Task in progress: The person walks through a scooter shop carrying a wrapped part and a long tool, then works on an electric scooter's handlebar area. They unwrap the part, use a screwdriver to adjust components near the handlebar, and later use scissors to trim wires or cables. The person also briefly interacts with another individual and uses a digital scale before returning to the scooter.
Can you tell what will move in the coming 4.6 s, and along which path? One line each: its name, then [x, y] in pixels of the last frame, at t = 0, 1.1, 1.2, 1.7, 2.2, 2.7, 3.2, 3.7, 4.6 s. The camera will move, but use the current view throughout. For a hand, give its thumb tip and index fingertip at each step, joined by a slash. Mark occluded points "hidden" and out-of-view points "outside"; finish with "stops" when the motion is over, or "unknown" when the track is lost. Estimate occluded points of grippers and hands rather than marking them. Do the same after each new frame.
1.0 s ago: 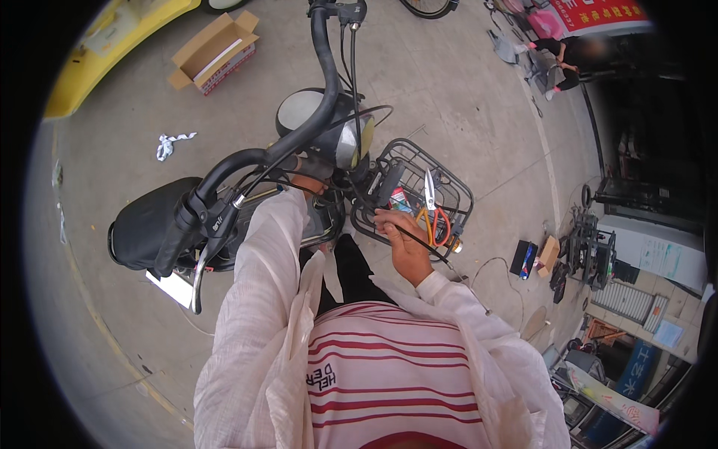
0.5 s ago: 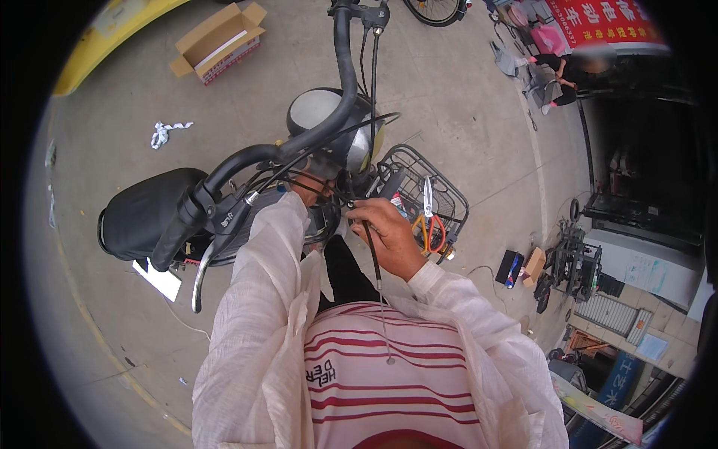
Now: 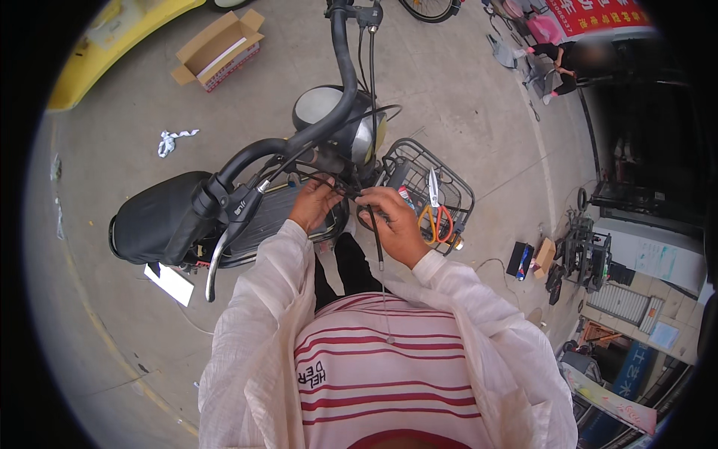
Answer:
black brake cable: [359, 196] [373, 193] [373, 193] [369, 181] [354, 177] [313, 189] hidden hidden hidden
left hand: [329, 179]/[333, 179] [318, 189]/[323, 192] [315, 188]/[322, 190] [327, 188]/[333, 188] [330, 189]/[337, 186] [309, 183]/[314, 182] [325, 214]/[319, 215] [399, 224]/[386, 222] [450, 267]/[441, 268]
right hand: [364, 218]/[361, 202] [387, 212]/[380, 200] [385, 213]/[381, 200] [378, 185]/[377, 179] [364, 178]/[359, 169] [399, 279]/[400, 265] [461, 339]/[461, 333] [500, 300]/[498, 296] [566, 131]/[562, 129]

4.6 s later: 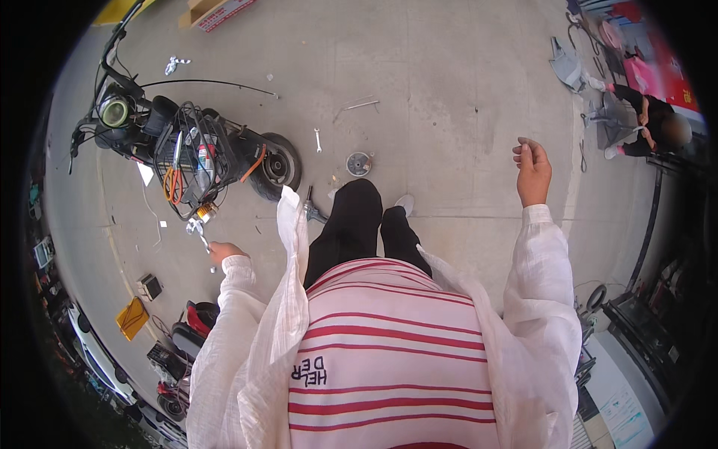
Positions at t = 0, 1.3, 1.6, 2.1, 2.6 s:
black brake cable: hidden hidden [185, 115] [207, 101] [186, 110]
left hand: [209, 243]/[218, 241] [198, 168]/[180, 186] [202, 171]/[185, 191] [192, 168]/[176, 182] [195, 172]/[184, 186]
right hand: [525, 147]/[519, 142] [199, 107]/[191, 103] [185, 116]/[184, 116] [210, 100]/[213, 99] [197, 110]/[186, 101]

